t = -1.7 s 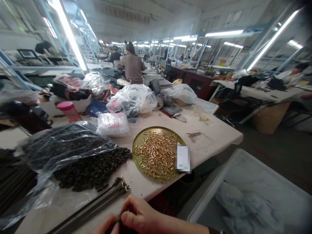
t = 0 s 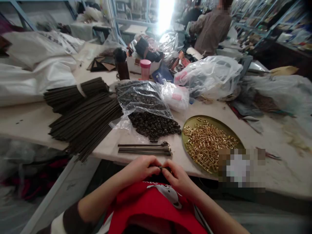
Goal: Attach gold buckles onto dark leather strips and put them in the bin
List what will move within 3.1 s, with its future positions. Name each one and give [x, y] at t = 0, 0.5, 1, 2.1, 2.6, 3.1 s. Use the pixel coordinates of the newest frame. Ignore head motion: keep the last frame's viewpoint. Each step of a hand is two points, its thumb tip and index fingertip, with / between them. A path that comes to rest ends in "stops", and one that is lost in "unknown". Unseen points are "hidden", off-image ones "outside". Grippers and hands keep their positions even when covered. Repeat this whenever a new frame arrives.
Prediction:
bunch of dark leather strips with gold buckles: [145, 150] [145, 150] [146, 150] hidden outside outside
single dark leather strip with buckle: [161, 170] [161, 162] hidden hidden hidden hidden
left hand: [159, 170]/[161, 171] [161, 164]/[162, 157] [153, 153]/[154, 150] [216, 208]/[213, 193] [188, 200]/[183, 191] [165, 168]/[161, 159]
right hand: [163, 170]/[163, 172] [163, 163]/[160, 154] [170, 151]/[168, 147] unknown

